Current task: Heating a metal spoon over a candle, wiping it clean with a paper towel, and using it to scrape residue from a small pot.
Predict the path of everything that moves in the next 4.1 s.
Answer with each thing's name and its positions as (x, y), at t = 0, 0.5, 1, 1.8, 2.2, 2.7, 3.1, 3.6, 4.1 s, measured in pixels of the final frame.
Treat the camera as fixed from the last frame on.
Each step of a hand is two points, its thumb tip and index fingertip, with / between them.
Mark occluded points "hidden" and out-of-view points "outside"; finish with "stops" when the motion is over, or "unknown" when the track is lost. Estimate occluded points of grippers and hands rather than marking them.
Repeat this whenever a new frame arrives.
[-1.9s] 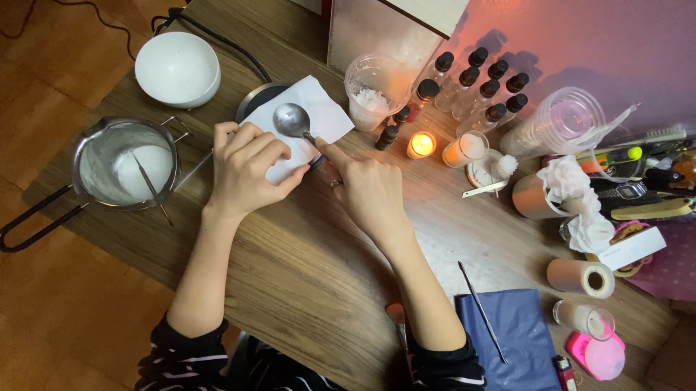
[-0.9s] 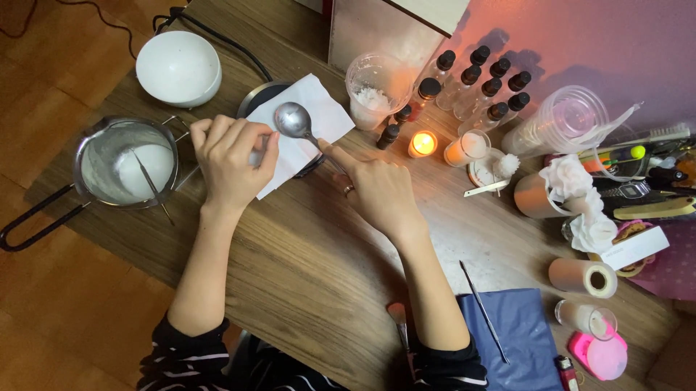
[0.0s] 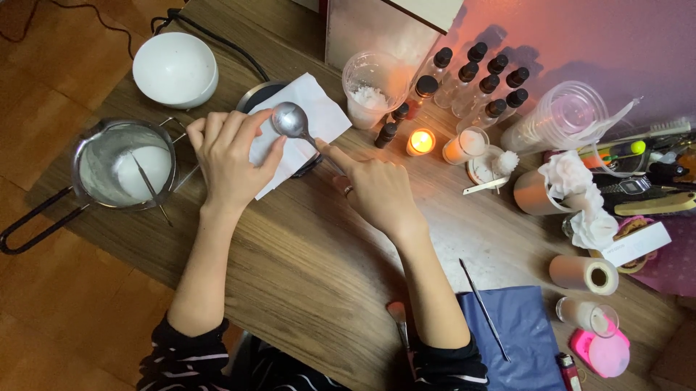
left hand: (281, 135)/(270, 114) (265, 128)/(268, 126) (292, 149)/(288, 133) (307, 161)/(297, 139) (293, 157)/(277, 149) (293, 170)/(287, 162) (286, 167)/(284, 165) stops

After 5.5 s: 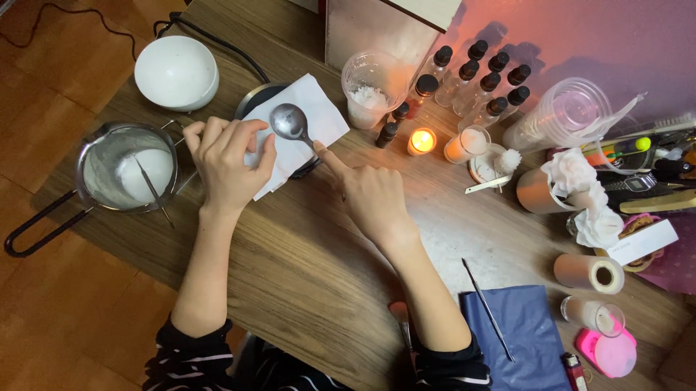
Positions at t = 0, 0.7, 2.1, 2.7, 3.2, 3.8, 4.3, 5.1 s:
left hand: (269, 132)/(267, 128) (270, 131)/(264, 121) (255, 122)/(260, 124) (262, 123)/(262, 123) (263, 123)/(260, 121) (260, 123)/(262, 122) (258, 123)/(253, 116) (249, 178)/(204, 141)

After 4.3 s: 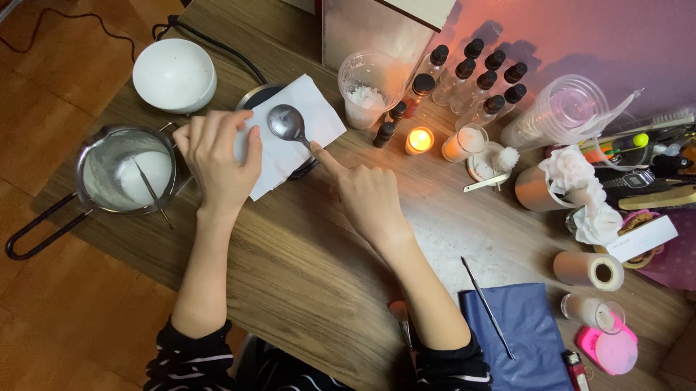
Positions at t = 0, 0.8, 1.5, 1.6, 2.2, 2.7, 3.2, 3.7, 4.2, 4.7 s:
metal spoon: (301, 138) (299, 138) (300, 128) (299, 119) (305, 140) (307, 141) (309, 142) (307, 142) (308, 141) hidden
white paper towel: (284, 142) (274, 143) (291, 126) (297, 122) (294, 119) stops
left hand: (255, 125)/(250, 117) (247, 179)/(202, 143) (275, 147)/(251, 103) (279, 143)/(274, 107) (274, 156)/(278, 139) (311, 163)/(295, 126) (312, 166)/(299, 131) (302, 165)/(294, 140) (291, 163)/(293, 140) (299, 163)/(303, 131)

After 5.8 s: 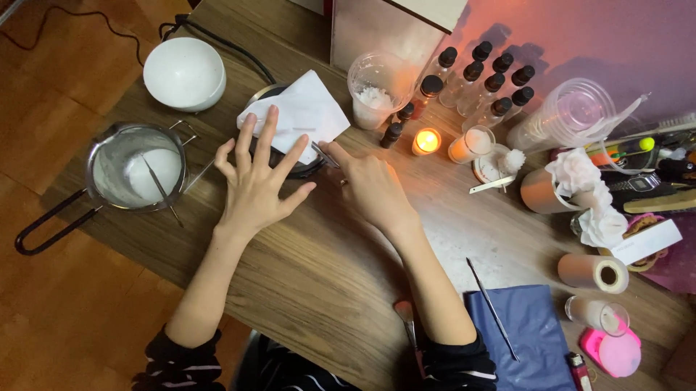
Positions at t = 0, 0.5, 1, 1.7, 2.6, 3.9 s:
metal spoon: (316, 147) (311, 142) (315, 146) (298, 136) (297, 136) (310, 147)
left hand: (317, 182)/(306, 140) (320, 180)/(301, 134) (326, 179)/(310, 139) (283, 159)/(265, 147) (273, 155)/(261, 161) (314, 172)/(304, 141)
right hand: (343, 178)/(324, 152) (342, 170)/(322, 141) (335, 171)/(318, 141) (330, 170)/(319, 142) (327, 171)/(320, 148) (332, 174)/(318, 146)

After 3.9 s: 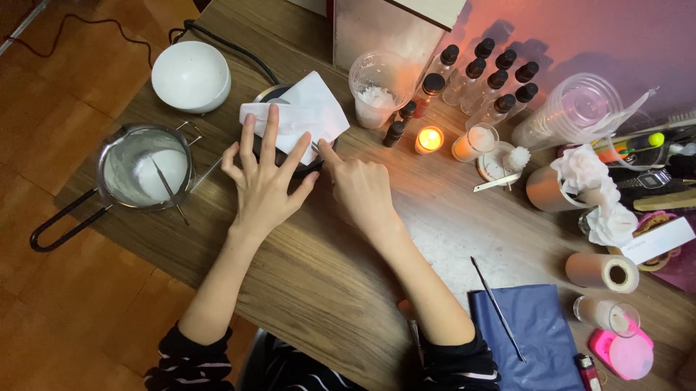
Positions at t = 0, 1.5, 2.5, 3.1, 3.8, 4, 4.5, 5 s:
left hand: (319, 170)/(309, 139) (307, 170)/(299, 156) (312, 163)/(294, 130) (311, 171)/(297, 131) (306, 172)/(308, 140) (303, 172)/(307, 146) (293, 166)/(286, 151) (315, 176)/(308, 144)
right hand: (337, 172)/(322, 144) (333, 168)/(325, 147) (332, 169)/(324, 147) (329, 169)/(322, 146) (327, 169)/(323, 150) (328, 167)/(323, 147) (343, 169)/(344, 152) (345, 184)/(342, 175)

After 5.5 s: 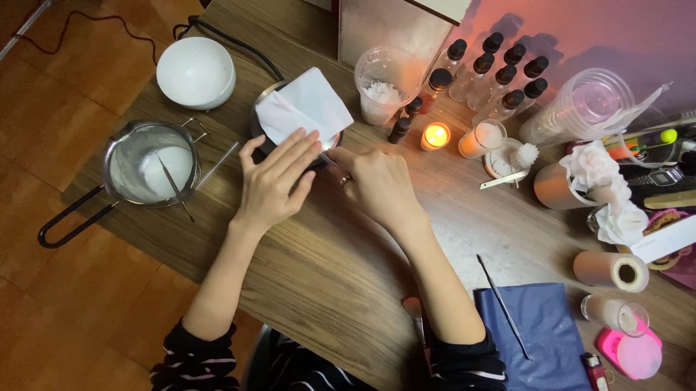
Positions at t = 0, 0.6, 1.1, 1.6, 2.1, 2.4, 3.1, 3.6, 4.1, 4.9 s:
left hand: (315, 170)/(324, 145) (292, 155)/(285, 127) (305, 162)/(308, 138) (321, 161)/(308, 134) (318, 168)/(311, 136) (306, 167)/(304, 149) (302, 160)/(300, 146) (324, 176)/(319, 140) (310, 157)/(300, 132) (320, 161)/(310, 132)
right hand: (339, 174)/(340, 171) (349, 174)/(356, 174) (351, 173)/(357, 178) (346, 174)/(356, 179) (350, 176)/(356, 180) (351, 175)/(353, 173) (347, 172)/(351, 172) (358, 174)/(363, 178) (359, 173)/(360, 177) (348, 175)/(365, 185)

